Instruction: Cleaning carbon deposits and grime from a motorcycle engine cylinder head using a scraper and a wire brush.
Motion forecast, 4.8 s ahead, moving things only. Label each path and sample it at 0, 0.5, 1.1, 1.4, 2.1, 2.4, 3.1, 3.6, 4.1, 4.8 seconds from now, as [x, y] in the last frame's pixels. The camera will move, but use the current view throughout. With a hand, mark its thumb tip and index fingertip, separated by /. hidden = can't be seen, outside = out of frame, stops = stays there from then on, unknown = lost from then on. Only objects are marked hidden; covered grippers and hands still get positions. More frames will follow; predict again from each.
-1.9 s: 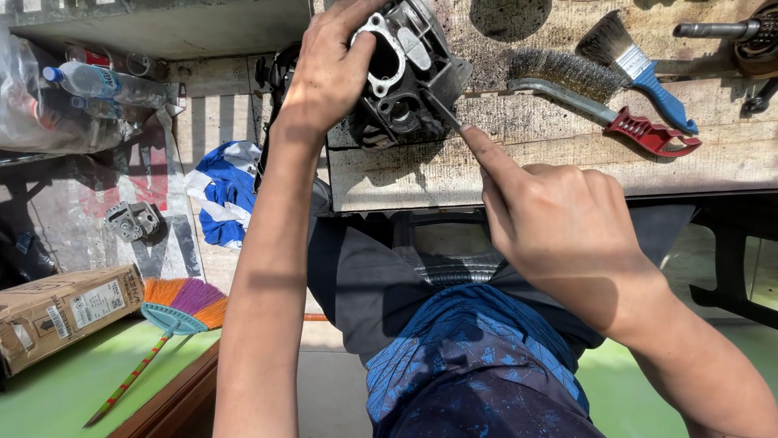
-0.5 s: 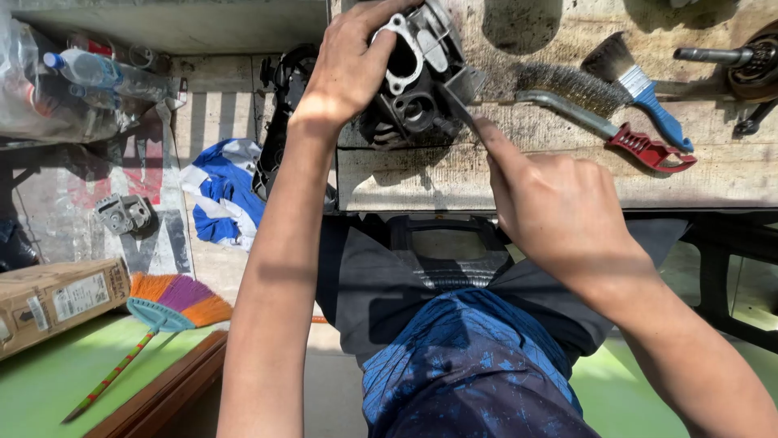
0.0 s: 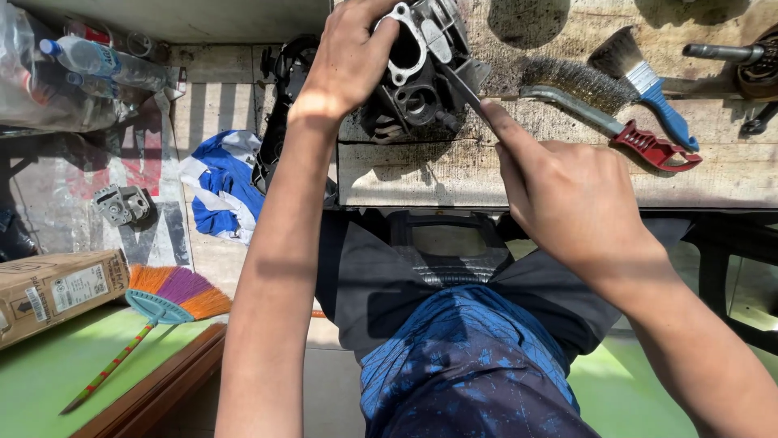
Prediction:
pink-handled scraper knife: [474, 103] [461, 96] [468, 120] [482, 121] [466, 92] [474, 94] [461, 121] [481, 90] [487, 85] [461, 83]
left hand: [386, 26]/outside [387, 33]/outside [388, 29]/[406, 4] [391, 28]/[404, 25] [390, 35]/[421, 1] [392, 33]/outside [391, 28]/[398, 28] [406, 13]/[406, 19] [378, 66]/[380, 62] [376, 72]/[377, 62]
right hand: [509, 149]/[493, 102] [491, 158]/[481, 103] [504, 163]/[491, 109] [518, 158]/[496, 114] [522, 95]/[492, 77] [538, 94]/[497, 78] [503, 143]/[474, 116] [530, 120]/[501, 76] [531, 117]/[501, 67] [511, 128]/[478, 76]

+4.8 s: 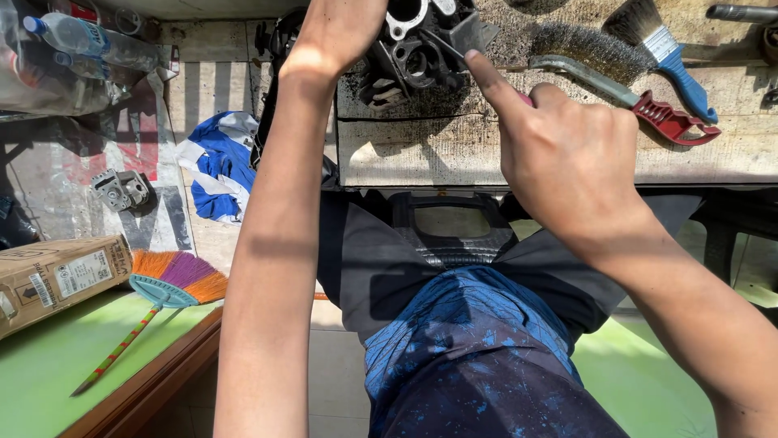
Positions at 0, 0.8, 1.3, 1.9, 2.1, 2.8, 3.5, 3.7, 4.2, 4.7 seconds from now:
grey metal cylinder head: [421, 34] [415, 49] [416, 39] [409, 42] [413, 45] [421, 41] [430, 32] [429, 35] [424, 37] [425, 45]
pink-handled scraper knife: [459, 55] [443, 71] [446, 64] [456, 46] [466, 52] [473, 47] [466, 29] [476, 44] [502, 22] [467, 38]
left hand: [371, 49]/[373, 39] outside outside outside [382, 5]/outside outside outside outside outside outside
right hand: [513, 103]/[478, 46] [516, 89]/[465, 50] [512, 86]/[466, 47] [540, 42]/[462, 24] [545, 60]/[481, 34] [536, 86]/[495, 26] [516, 85]/[491, 13] [537, 79]/[510, 22] [576, 14]/outside [550, 59]/[493, 11]

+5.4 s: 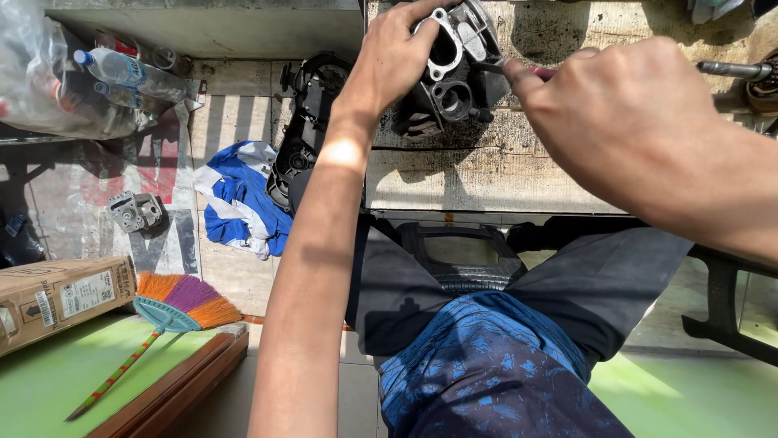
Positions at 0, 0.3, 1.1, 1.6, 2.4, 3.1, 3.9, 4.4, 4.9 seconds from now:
pink-handled scraper knife: [497, 68] [495, 61] [501, 60] [499, 67] [539, 78] [507, 105] [520, 56] [553, 35] [546, 48]
left hand: [431, 23]/outside [431, 25]/[439, 3] [430, 12]/outside [430, 16]/[433, 13] [426, 23]/outside [426, 28]/outside [428, 24]/outside [430, 22]/outside [427, 29]/outside
right hand: [546, 86]/[514, 31] [553, 80]/[508, 30] [571, 82]/[523, 33] [573, 72]/[523, 46] [575, 72]/[524, 48] [570, 158]/[527, 73] [563, 71]/[541, 59] [591, 63]/[571, 45] [574, 64]/[558, 50]

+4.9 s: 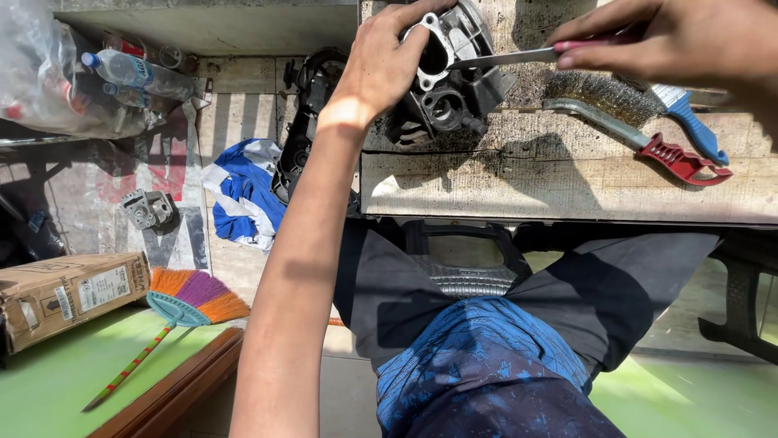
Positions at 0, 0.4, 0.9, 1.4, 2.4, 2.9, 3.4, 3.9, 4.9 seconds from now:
pink-handled scraper knife: [545, 54] [546, 57] [529, 93] [530, 60] [506, 125] [508, 143] [495, 114] [487, 124] [474, 112]
right hand: [573, 70]/[557, 55] [582, 66]/[559, 54] [559, 92]/[557, 72] [558, 69]/[542, 56] [538, 169]/[526, 116] [546, 175]/[533, 127] [532, 167]/[514, 109] [531, 174]/[510, 116] [530, 145]/[497, 96]

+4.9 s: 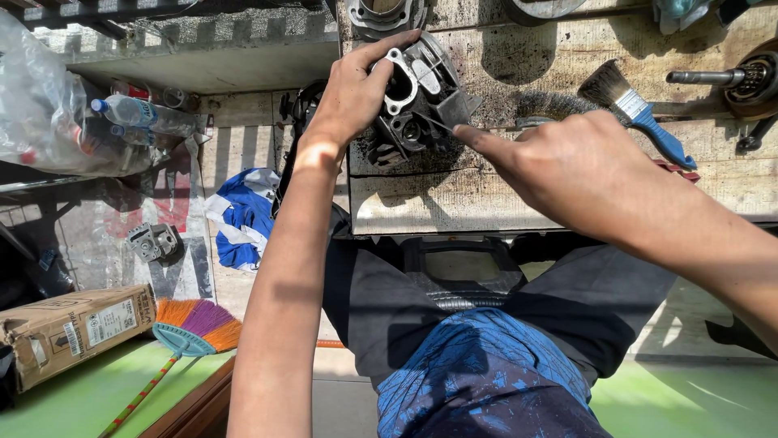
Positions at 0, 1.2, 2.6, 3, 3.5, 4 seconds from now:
pink-handled scraper knife: [447, 128] [461, 109] [419, 119] [409, 129] [425, 135] hidden
left hand: [388, 63]/[414, 33] [388, 64]/[417, 33] [399, 49]/[422, 33] [383, 39]/[419, 35] [375, 45]/[417, 38] [381, 60]/[392, 40]
right hand: [501, 155]/[467, 112] [514, 139]/[475, 98] [479, 114]/[461, 107] [452, 142]/[441, 127] [457, 141]/[465, 135] [440, 114]/[453, 108]

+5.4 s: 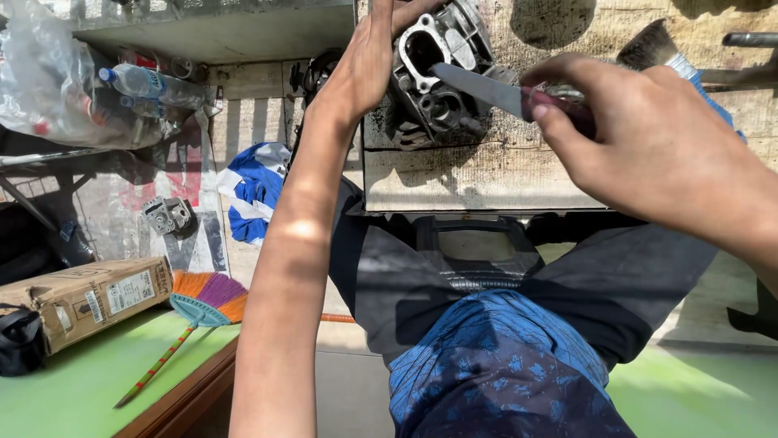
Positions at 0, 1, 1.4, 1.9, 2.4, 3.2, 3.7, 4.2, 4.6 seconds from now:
pink-handled scraper knife: [515, 100] [569, 120] [540, 135] [512, 130] [532, 132] [592, 87] [554, 95] [599, 147] [571, 154]
left hand: outside [449, 29]/[440, 3] [449, 31]/[435, 6] [447, 33]/outside stops
right hand: [553, 113]/[537, 80] [610, 141]/[598, 105] [558, 177]/[546, 139] [525, 166]/[520, 133] [547, 156]/[532, 133] [620, 99]/[618, 71] [588, 100]/[588, 73] [625, 176]/[611, 138] [581, 177]/[580, 151]

